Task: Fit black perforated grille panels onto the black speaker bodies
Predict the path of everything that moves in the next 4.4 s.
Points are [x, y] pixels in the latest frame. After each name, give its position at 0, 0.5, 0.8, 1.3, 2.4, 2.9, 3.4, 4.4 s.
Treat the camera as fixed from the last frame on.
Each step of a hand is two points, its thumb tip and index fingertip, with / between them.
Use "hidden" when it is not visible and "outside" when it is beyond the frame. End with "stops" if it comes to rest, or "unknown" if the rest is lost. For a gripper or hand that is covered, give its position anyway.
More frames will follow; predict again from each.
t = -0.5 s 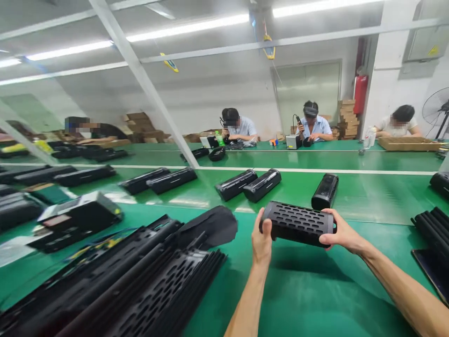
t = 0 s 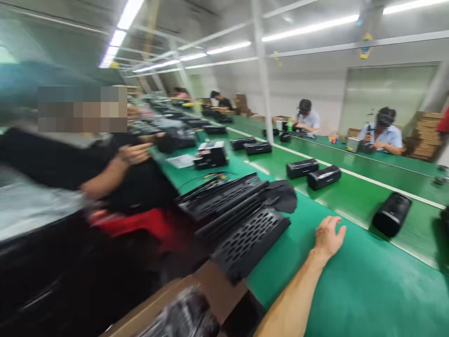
black perforated grille panel: [221, 195] [221, 195] [221, 195] [221, 195] [227, 200] [222, 198] [324, 301] [365, 335]
black mesh fabric sheet: hidden [282, 198] [282, 198] [282, 201] [292, 203] [313, 221] [343, 233] [374, 254]
black mesh fabric sheet: hidden hidden hidden hidden hidden hidden [308, 219] [318, 232]
left hand: [341, 229]/[341, 221] [342, 226]/[342, 233] [331, 226]/[333, 233] [248, 244]/[253, 248] [201, 203]/[184, 210] [192, 190]/[180, 200] [318, 266]/[300, 268] [310, 220]/[311, 218]

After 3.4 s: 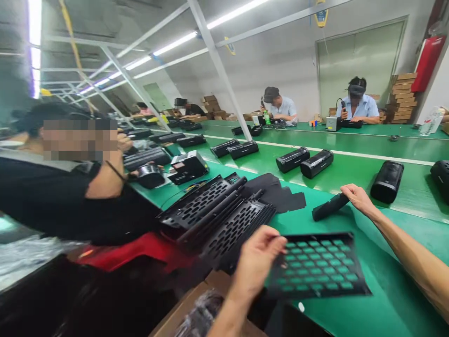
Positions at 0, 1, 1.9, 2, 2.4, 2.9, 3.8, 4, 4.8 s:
black perforated grille panel: [316, 266] [360, 283] [364, 291] [364, 292] [363, 291] [367, 285] [367, 281] stops
black mesh fabric sheet: [330, 207] [360, 218] [369, 278] [369, 278] [369, 283] [374, 275] [373, 271] stops
black mesh fabric sheet: [289, 201] [309, 211] stops
left hand: [302, 240]/[290, 245] [299, 203]/[301, 201] [344, 271]/[342, 266] [341, 271]/[335, 257] [339, 257]/[333, 264] [345, 255]/[335, 253] [344, 262]/[338, 250] [347, 273]/[340, 250] [342, 255]/[336, 251]
right hand: [341, 186]/[345, 197] [363, 192]/[370, 202] [388, 260]/[405, 282] [388, 262]/[402, 276] [385, 258]/[391, 266] [391, 268]/[386, 255] [393, 263]/[388, 259] stops

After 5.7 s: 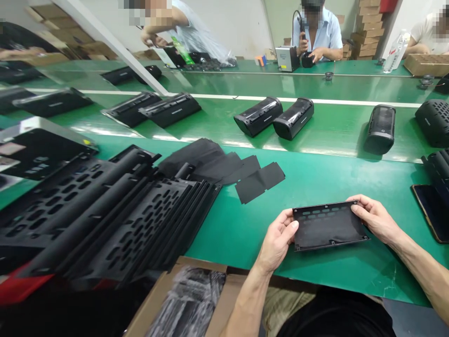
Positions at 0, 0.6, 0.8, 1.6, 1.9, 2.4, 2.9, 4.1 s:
black perforated grille panel: [329, 226] [325, 223] [324, 222] [321, 218] [322, 218] [322, 218] [320, 216] [328, 223]
black mesh fabric sheet: [329, 228] [325, 225] [324, 224] [320, 221] [320, 221] [321, 221] [320, 219] [328, 226]
left hand: [299, 222]/[302, 210] [299, 229]/[294, 209] [298, 228]/[293, 209] [301, 226]/[295, 207] [301, 225]/[295, 207] [302, 226]/[296, 207] [300, 225]/[295, 206] [297, 219]/[299, 208]
right hand: [350, 204]/[346, 203] [350, 208]/[349, 205] [349, 207]/[347, 202] [341, 230]/[334, 226] [342, 229]/[332, 228] [341, 230]/[335, 231] [343, 229]/[333, 227] [349, 199]/[353, 209]

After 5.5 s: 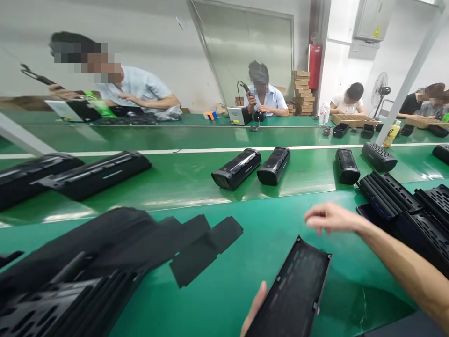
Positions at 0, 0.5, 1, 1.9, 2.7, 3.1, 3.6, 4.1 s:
black speaker body: [347, 166] hidden hidden [264, 244] [275, 236] [282, 206] [267, 254] [280, 249]
black perforated grille panel: [295, 292] [261, 299] [223, 307] [237, 301] [268, 272] [282, 245] [267, 285] [280, 263]
black mesh fabric sheet: [295, 292] [274, 287] [249, 281] hidden hidden hidden hidden hidden

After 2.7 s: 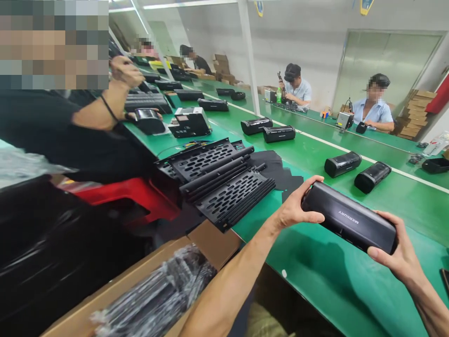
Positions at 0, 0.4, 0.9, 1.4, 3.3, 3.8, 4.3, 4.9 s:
black speaker body: [349, 219] [370, 201] [344, 225] [352, 230] hidden hidden hidden outside
black perforated grille panel: [340, 236] [364, 226] [343, 242] [351, 238] hidden hidden hidden outside
black perforated grille panel: [205, 160] [205, 160] [205, 160] [205, 160] [205, 160] [212, 160] [253, 184] [353, 244]
black mesh fabric sheet: [289, 196] [289, 196] [289, 196] [289, 196] [289, 196] [289, 196] [289, 196] [341, 200]
left hand: [320, 222]/[320, 179] [322, 219]/[335, 202] [318, 231]/[313, 198] [320, 213]/[319, 197] [244, 210]/[246, 214] [209, 162]/[209, 168] unknown
right hand: [370, 246]/[379, 214] [351, 240]/[371, 192] [358, 249]/[366, 202] [375, 229]/[369, 223] unknown

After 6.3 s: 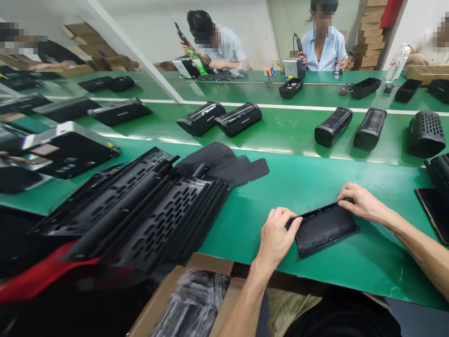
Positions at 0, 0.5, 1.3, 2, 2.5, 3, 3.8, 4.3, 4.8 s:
black speaker body: [370, 128] [370, 128] [370, 128] [370, 128] [370, 128] [370, 128] [370, 128] [391, 128] [414, 94]
black perforated grille panel: [325, 228] [326, 223] [326, 222] [326, 221] [326, 221] [327, 220] [319, 227] [297, 248] [271, 246]
black mesh fabric sheet: [325, 230] [325, 226] [327, 225] [327, 224] [326, 225] [328, 223] [321, 229] [300, 249] [279, 242]
left hand: [298, 217]/[295, 223] [301, 216]/[295, 212] [300, 225]/[299, 213] [299, 227]/[299, 212] [299, 229]/[298, 212] [301, 232]/[298, 212] [285, 222]/[300, 222] [290, 217]/[321, 232] [265, 221]/[293, 213]
right hand: [339, 203]/[339, 204] [342, 206]/[341, 209] [347, 205]/[346, 208] [347, 204]/[344, 205] [346, 205]/[345, 207] [351, 204]/[352, 206] [344, 204]/[350, 207] [375, 134]/[389, 131] [425, 103]/[431, 102]

